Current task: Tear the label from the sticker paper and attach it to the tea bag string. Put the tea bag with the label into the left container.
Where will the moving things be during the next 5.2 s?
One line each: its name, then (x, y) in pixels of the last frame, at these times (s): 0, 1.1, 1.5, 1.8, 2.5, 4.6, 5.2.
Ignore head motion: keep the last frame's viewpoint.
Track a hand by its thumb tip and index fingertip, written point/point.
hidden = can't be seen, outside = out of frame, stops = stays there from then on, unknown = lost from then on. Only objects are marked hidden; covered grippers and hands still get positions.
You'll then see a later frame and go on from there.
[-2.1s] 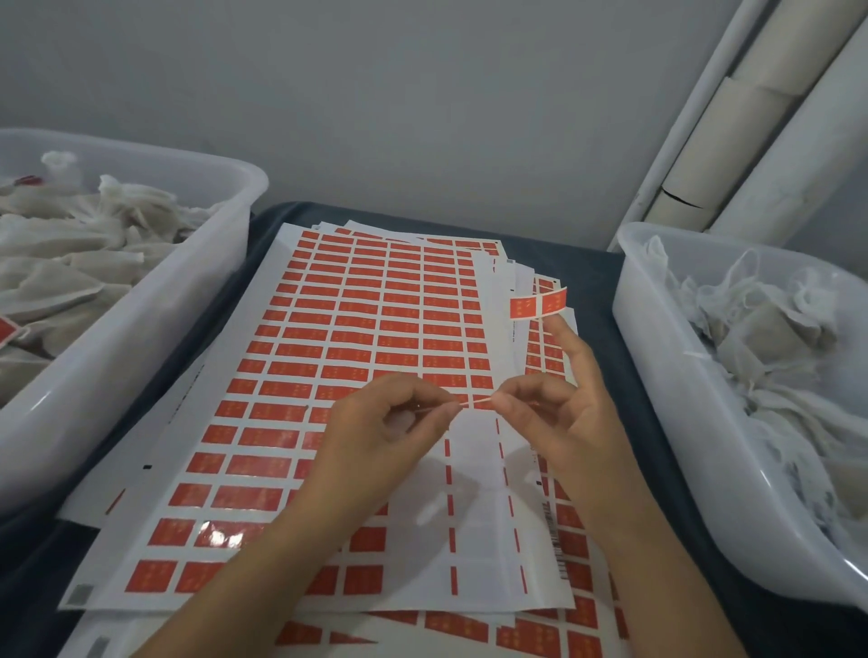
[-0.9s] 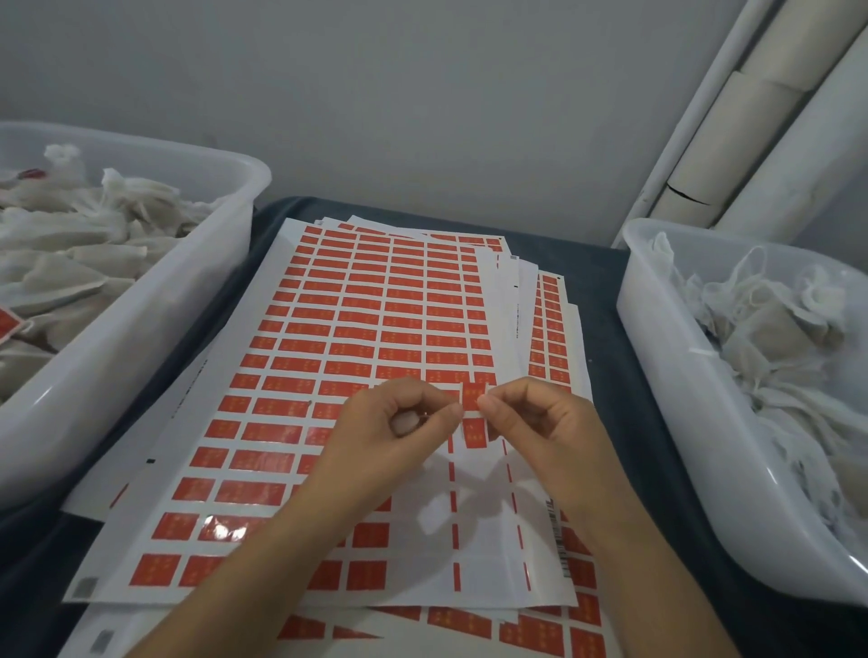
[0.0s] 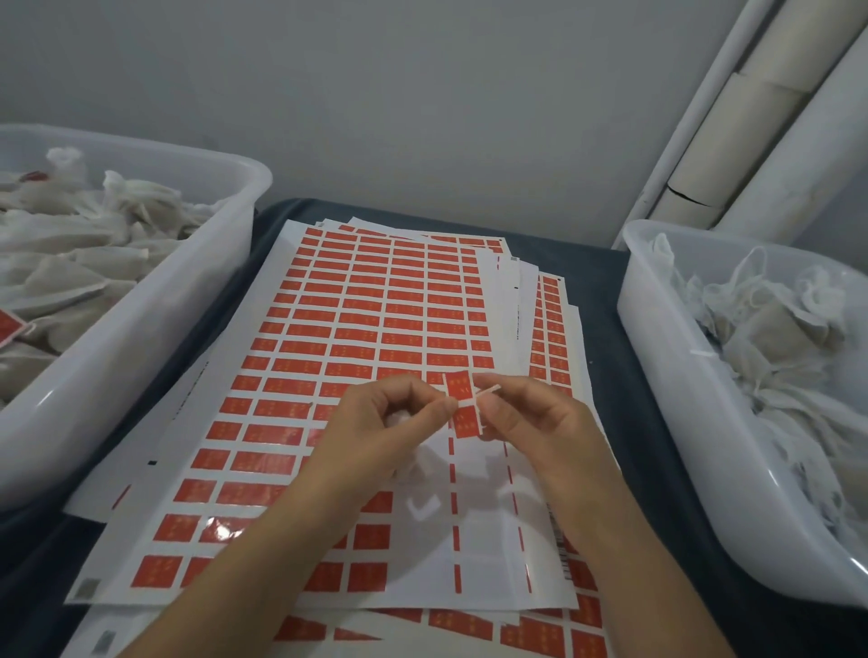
red folding label: (462, 404) (481, 396) (470, 409) (478, 407) (466, 393) hidden outside
white tea bag with string: (401, 464) (411, 426) (410, 444) (410, 459) (408, 496) hidden outside
left hand: (456, 393)/(454, 415) (475, 405)/(479, 386) (470, 438)/(476, 401) (479, 424)/(481, 395) (456, 396)/(472, 378) unknown
right hand: (483, 400)/(471, 380) (491, 393)/(511, 372) (487, 408)/(502, 367) (496, 385)/(522, 351) (482, 403)/(476, 379) (736, 304)/(743, 282) (709, 360)/(703, 375)

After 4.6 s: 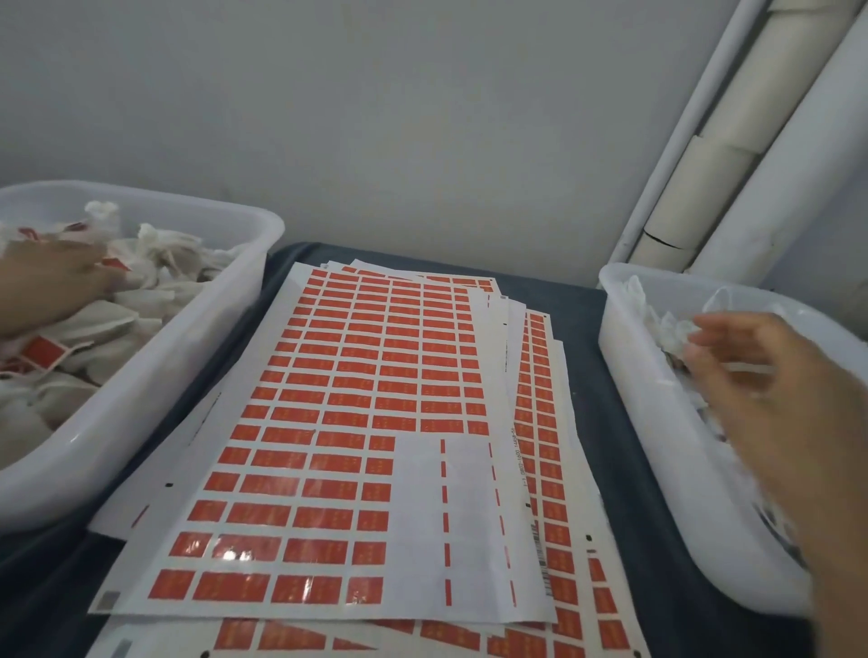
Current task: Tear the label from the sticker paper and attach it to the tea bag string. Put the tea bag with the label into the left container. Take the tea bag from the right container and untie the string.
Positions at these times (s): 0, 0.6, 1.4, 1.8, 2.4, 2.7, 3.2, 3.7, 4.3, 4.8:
white tea bag with string: hidden hidden (447, 393) (438, 417) (419, 521) (445, 479) (432, 470) (436, 468) (415, 421) (412, 422)
right hand: (683, 341)/(687, 322) (681, 391)/(678, 405) (471, 404)/(458, 384) (470, 429)/(451, 415) (455, 461)/(442, 456) (468, 433)/(466, 428) (457, 432)/(466, 427) (529, 396)/(533, 396) (436, 474)/(428, 479) (481, 425)/(483, 426)

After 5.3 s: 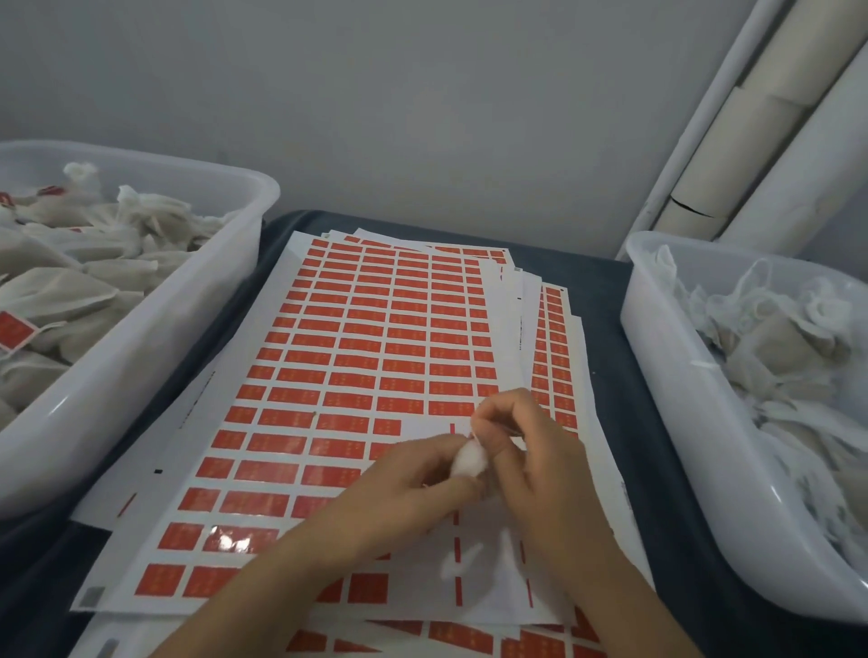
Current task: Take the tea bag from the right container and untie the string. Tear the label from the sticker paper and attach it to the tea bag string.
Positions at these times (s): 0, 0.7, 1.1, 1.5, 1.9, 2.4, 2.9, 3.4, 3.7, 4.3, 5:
white tea bag with string: (471, 464) (484, 466) (474, 448) (474, 454) (472, 478) (490, 447) (475, 464) (466, 489) (390, 448) hidden hidden
red folding label: (353, 587) (353, 587) (353, 587) (353, 587) (353, 587) (353, 587) (353, 587) (353, 587) (353, 587) (303, 606) (432, 414)
sheet of red stickers: (369, 387) (369, 387) (369, 387) (369, 387) (369, 387) (369, 387) (369, 387) (369, 387) (369, 387) (352, 387) (409, 348)
left hand: (496, 462)/(498, 490) (493, 467)/(503, 457) (464, 449)/(482, 444) (463, 429)/(459, 400) (461, 421)/(458, 390) (488, 451)/(481, 433) (452, 411)/(452, 435) (388, 374)/(393, 380) (381, 346)/(400, 380) (419, 385)/(431, 351) (459, 465)/(467, 422)
right hand: (467, 425)/(466, 428) (474, 433)/(468, 419) (462, 453)/(452, 415) (477, 434)/(460, 425) (474, 438)/(438, 435) (480, 424)/(454, 411) (476, 426)/(452, 409) (455, 436)/(447, 392) (517, 389)/(516, 387) (486, 460)/(490, 431) (602, 332)/(522, 350)

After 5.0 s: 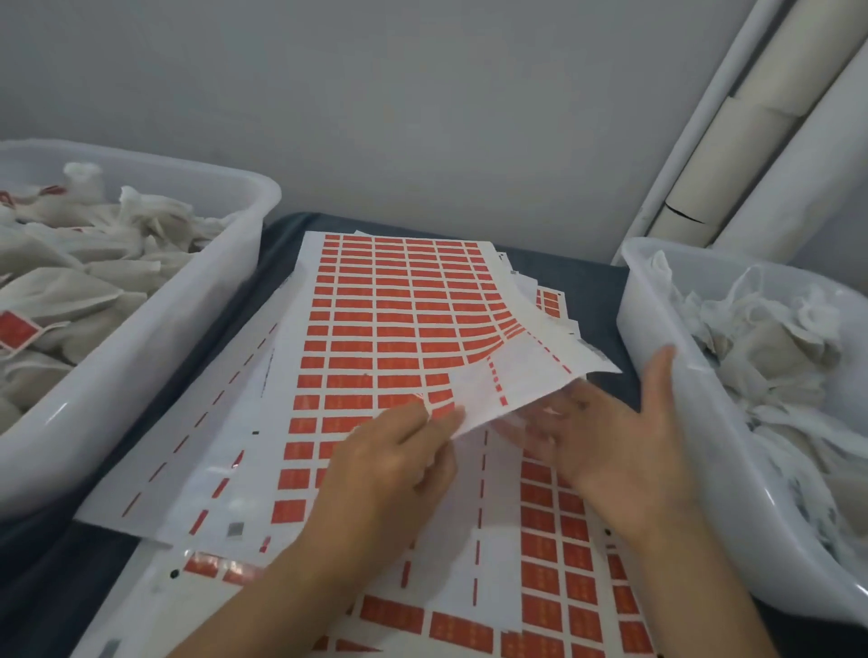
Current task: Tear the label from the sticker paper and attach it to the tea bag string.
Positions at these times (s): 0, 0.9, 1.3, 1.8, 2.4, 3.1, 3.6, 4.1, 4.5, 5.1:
white tea bag with string: hidden hidden hidden hidden (368, 451) (404, 473) (429, 488) (406, 459) (406, 498) (411, 497)
red folding label: (437, 414) (455, 438) (456, 433) (451, 432) (412, 372) (520, 393) (522, 335) (543, 325) (523, 377) (473, 437)
left hand: (460, 465)/(467, 423) (482, 450)/(466, 443) (479, 441)/(475, 425) (463, 442)/(466, 437) (377, 353)/(389, 351) (489, 446)/(477, 437) (478, 466)/(470, 465) (470, 433)/(470, 420) (457, 421)/(460, 423) (462, 430)/(465, 437)
right hand: (601, 336)/(521, 353) (484, 431)/(489, 380) (478, 433)/(485, 376) (478, 434)/(481, 382) (478, 479)/(439, 497) (518, 396)/(499, 394) (474, 440)/(500, 359) (488, 425)/(509, 353) (530, 390)/(525, 373) (478, 435)/(473, 432)

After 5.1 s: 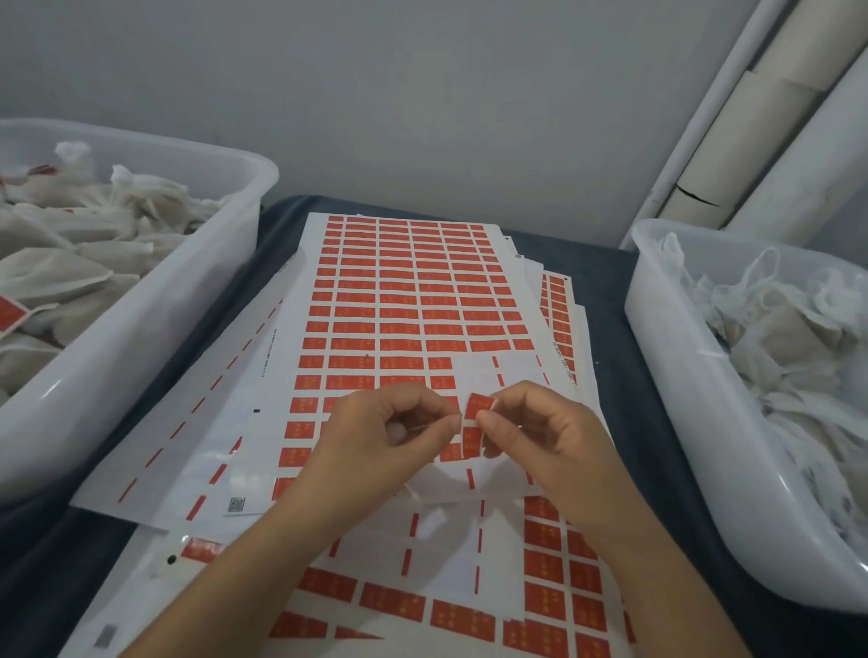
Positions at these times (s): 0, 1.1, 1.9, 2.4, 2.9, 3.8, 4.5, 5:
white tea bag with string: (411, 486) (393, 476) (401, 482) (397, 490) (392, 499) (396, 506) stops
red folding label: (475, 425) (460, 402) (476, 407) (472, 414) (455, 389) (473, 398) (473, 402) (470, 407)
left hand: (464, 417)/(468, 424) (451, 399)/(459, 413) (467, 415)/(478, 422) (471, 431)/(482, 394) (450, 399)/(468, 383) (461, 406)/(480, 382) (460, 405)/(478, 387) (460, 404)/(477, 402)
right hand: (481, 423)/(476, 420) (481, 416)/(469, 395) (502, 406)/(489, 403) (498, 416)/(487, 423) (495, 408)/(494, 385) (489, 416)/(481, 397) (491, 419)/(485, 403) (485, 422)/(482, 407)

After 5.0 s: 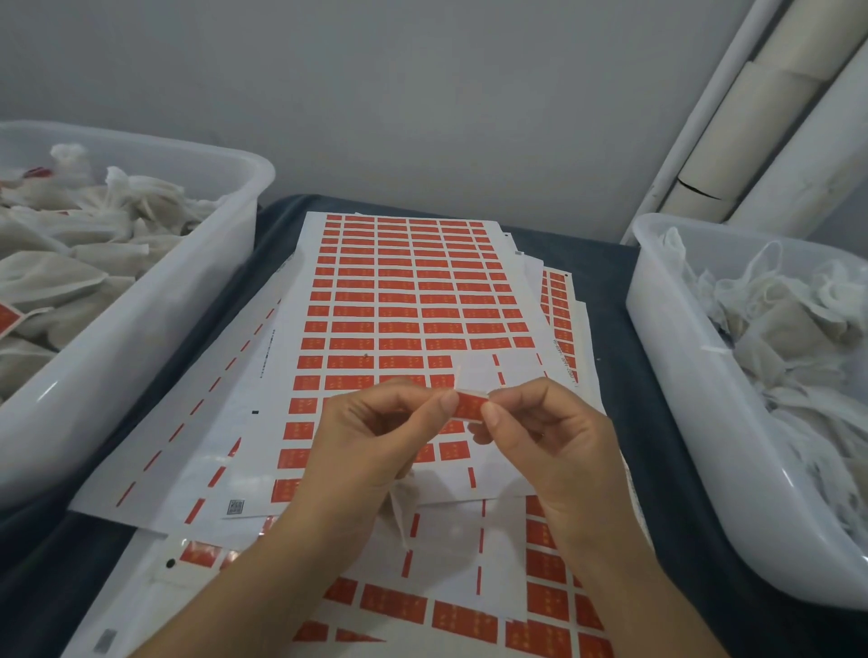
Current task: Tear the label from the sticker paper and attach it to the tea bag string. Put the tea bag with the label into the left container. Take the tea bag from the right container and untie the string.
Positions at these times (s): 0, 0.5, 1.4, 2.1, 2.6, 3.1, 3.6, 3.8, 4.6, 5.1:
white tea bag with string: (399, 502) (402, 498) hidden hidden hidden (51, 217) stops
red folding label: (469, 406) (472, 404) hidden hidden (180, 199) hidden hidden hidden hidden hidden
white tea bag with string: hidden hidden hidden hidden hidden (811, 428) (818, 407) outside (421, 437) (418, 443)
right hand: (484, 421)/(482, 406) (468, 418)/(482, 364) (612, 347)/(629, 319) unknown

